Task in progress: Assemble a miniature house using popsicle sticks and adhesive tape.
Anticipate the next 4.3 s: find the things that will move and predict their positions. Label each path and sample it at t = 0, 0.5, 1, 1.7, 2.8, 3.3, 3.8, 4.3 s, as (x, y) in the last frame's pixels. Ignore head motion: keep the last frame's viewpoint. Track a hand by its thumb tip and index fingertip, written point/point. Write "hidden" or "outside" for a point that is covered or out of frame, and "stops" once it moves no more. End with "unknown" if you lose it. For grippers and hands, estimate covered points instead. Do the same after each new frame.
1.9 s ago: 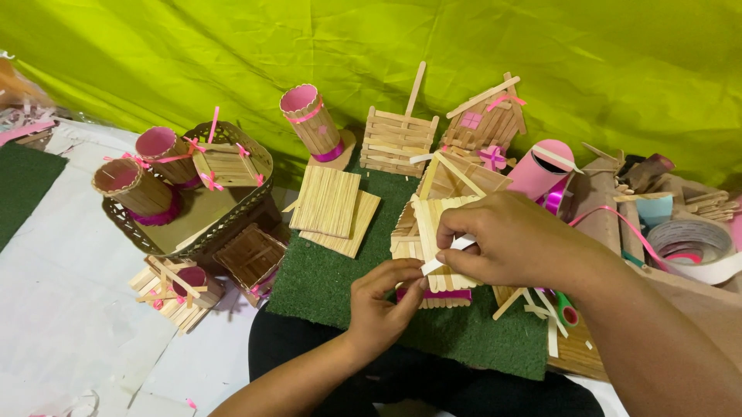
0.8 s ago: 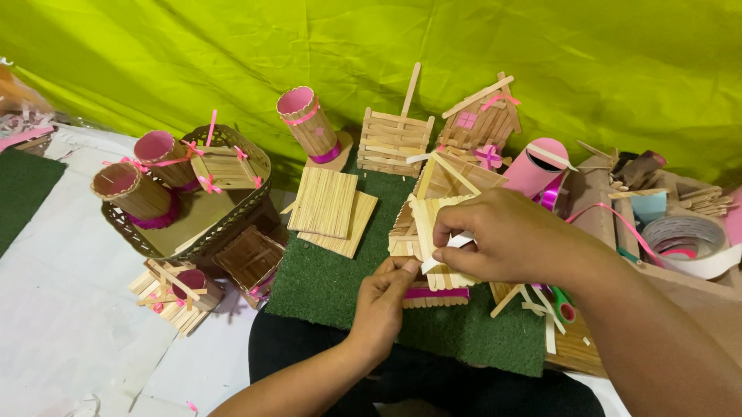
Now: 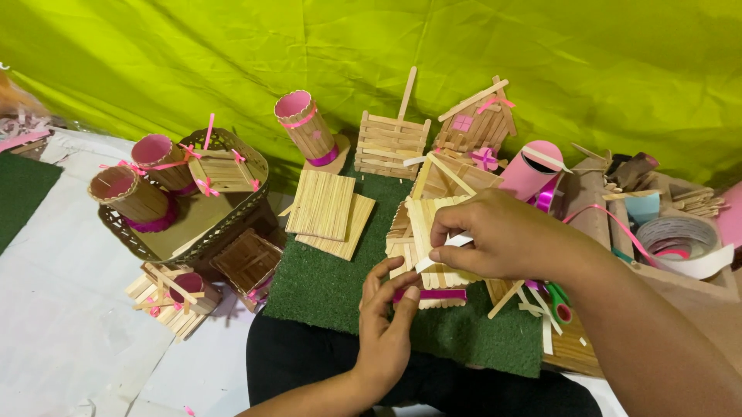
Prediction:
left hand: (413, 290)/(421, 279) (413, 287)/(430, 289) (424, 293)/(409, 283) (418, 280)/(423, 272) (416, 273)/(431, 272) (432, 273)/(437, 272) (430, 270)/(434, 280) (432, 270)/(432, 277)

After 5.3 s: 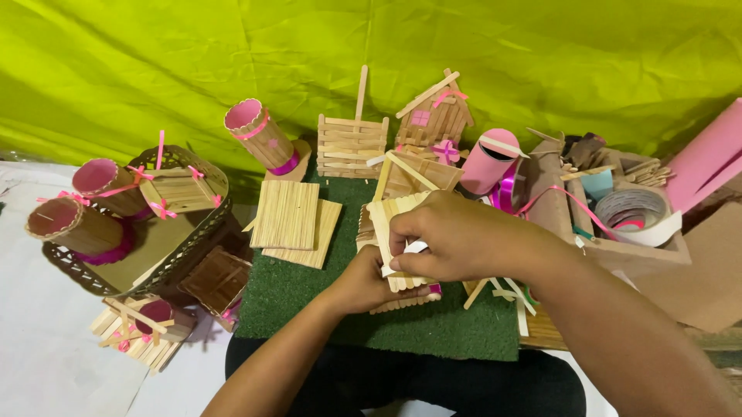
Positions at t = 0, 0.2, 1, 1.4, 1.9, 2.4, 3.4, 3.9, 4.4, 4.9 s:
thin roll of white tape: (419, 248) (416, 246) (437, 239) (444, 251) (446, 248) (445, 250) (446, 252) stops
left hand: (429, 291)/(430, 266) (430, 288)/(425, 282) (417, 287)/(409, 283) (416, 287)/(402, 286) (419, 275)/(405, 278) (414, 281)/(401, 283) (416, 294)/(405, 274) (406, 299)/(401, 271) (401, 301)/(400, 273) (394, 278)/(402, 286)
right hand: (400, 258)/(406, 261) (402, 256)/(412, 260) (407, 256)/(415, 248) (440, 257)/(447, 227) (446, 230)/(448, 215) (449, 232)/(440, 230) (446, 237)/(440, 235) (443, 242)/(437, 240) stops

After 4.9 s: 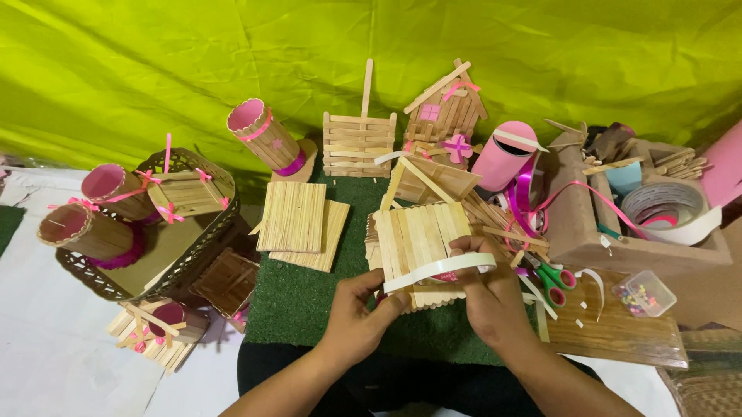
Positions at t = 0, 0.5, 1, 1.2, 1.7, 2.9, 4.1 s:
popsicle stick roof panel: (424, 255) (423, 256) (431, 253) (430, 258) (432, 257) (440, 260) (435, 256)
thin roll of white tape: (460, 266) (459, 268) (470, 272) (469, 265) (475, 275) (493, 260) (521, 260)
left hand: (404, 293)/(412, 300) (412, 286)/(418, 289) (415, 286)/(388, 247) (421, 289)/(422, 267) (423, 299)/(435, 272) (443, 313)/(445, 267) (441, 311)/(443, 263)
right hand: (454, 254)/(450, 252) (453, 256)/(449, 253) (477, 240)/(459, 253) (476, 234)/(463, 258) (471, 269)/(470, 255) (447, 271)/(498, 284) (486, 269)/(507, 281)

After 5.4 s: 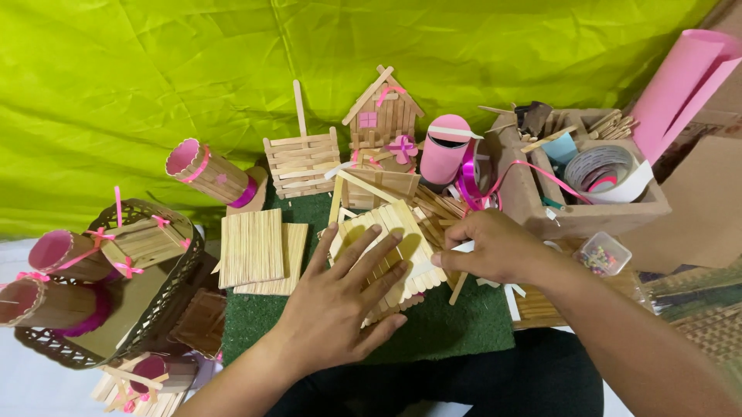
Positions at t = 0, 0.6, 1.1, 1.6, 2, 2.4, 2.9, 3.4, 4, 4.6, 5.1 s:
thin roll of white tape: (465, 249) (466, 250) (477, 256) (482, 263) (477, 270) (473, 280) (458, 288) (457, 283) (450, 282) stops
green-handled scissors: hidden hidden hidden (610, 269) (610, 269) (610, 269) (610, 269) (610, 269) (610, 269) (550, 260) (579, 273)
left hand: (403, 316)/(407, 265) (405, 298)/(409, 267) (441, 285)/(438, 262) (437, 277)/(432, 262) (442, 273)/(444, 259) (438, 274)/(438, 258) (441, 280)/(432, 261) (427, 280)/(432, 257) (421, 276)/(426, 261) stops
right hand: (430, 260)/(449, 269) (429, 262)/(454, 269) (437, 264)/(456, 270) (442, 261)/(456, 273) (439, 263)/(452, 274) (437, 263)/(457, 274) (428, 277)/(431, 281) (430, 277)/(430, 283) (448, 267)/(440, 257) (519, 277)/(515, 255) (538, 289)/(527, 283)

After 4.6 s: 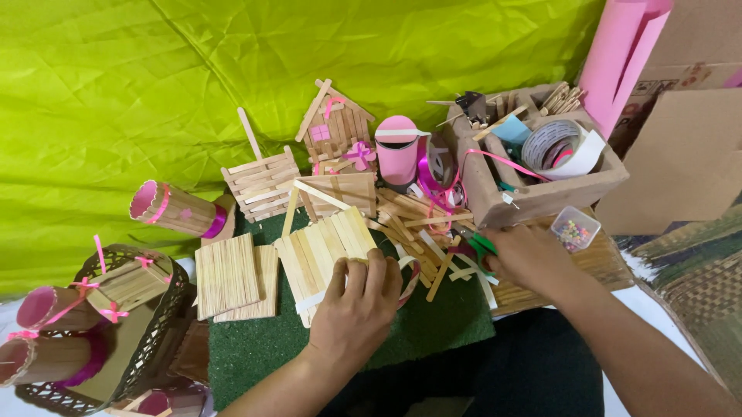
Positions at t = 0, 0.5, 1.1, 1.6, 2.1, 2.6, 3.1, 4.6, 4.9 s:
thin roll of white tape: (405, 279) (405, 279) (405, 279) (405, 279) (405, 279) (405, 279) (405, 279) (432, 220) (432, 218)
green-handled scissors: (478, 242) (495, 251) (429, 312) (427, 299) (420, 291) (416, 301) (423, 298) (432, 229) (429, 229)
right hand: (494, 259)/(488, 237) (508, 268)/(501, 263) (467, 312)/(416, 348) (452, 301)/(406, 330) (435, 300)/(395, 315) (430, 316)/(406, 329) (451, 300)/(395, 322) (447, 247)/(450, 237) (441, 250)/(433, 239)

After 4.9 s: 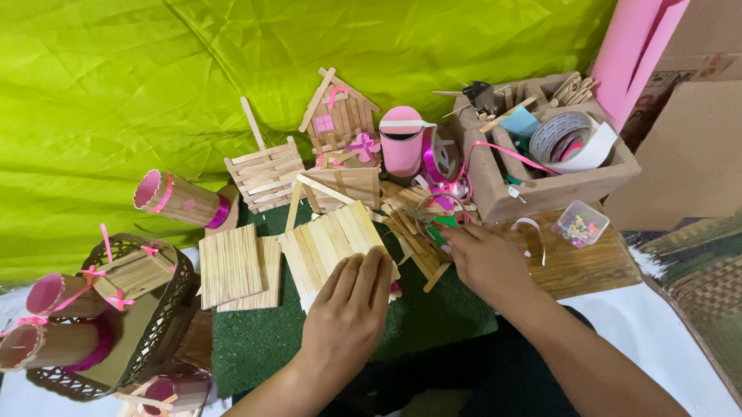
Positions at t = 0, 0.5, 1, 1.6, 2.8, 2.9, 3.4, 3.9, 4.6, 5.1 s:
left hand: (394, 282)/(386, 258) (380, 284)/(387, 258) (386, 279)/(387, 258) (394, 278)/(389, 255) (394, 275)/(398, 258) (394, 276)/(397, 254) (388, 273)/(390, 254) (376, 285)/(387, 258) stops
right hand: (448, 248)/(440, 237) (398, 273)/(401, 257) (397, 274)/(400, 265) (398, 274)/(402, 273) (401, 276)/(401, 271) (404, 274)/(400, 268) (405, 275)/(399, 267) (405, 272)/(400, 268) (395, 274)/(385, 274) (394, 274)/(386, 276)

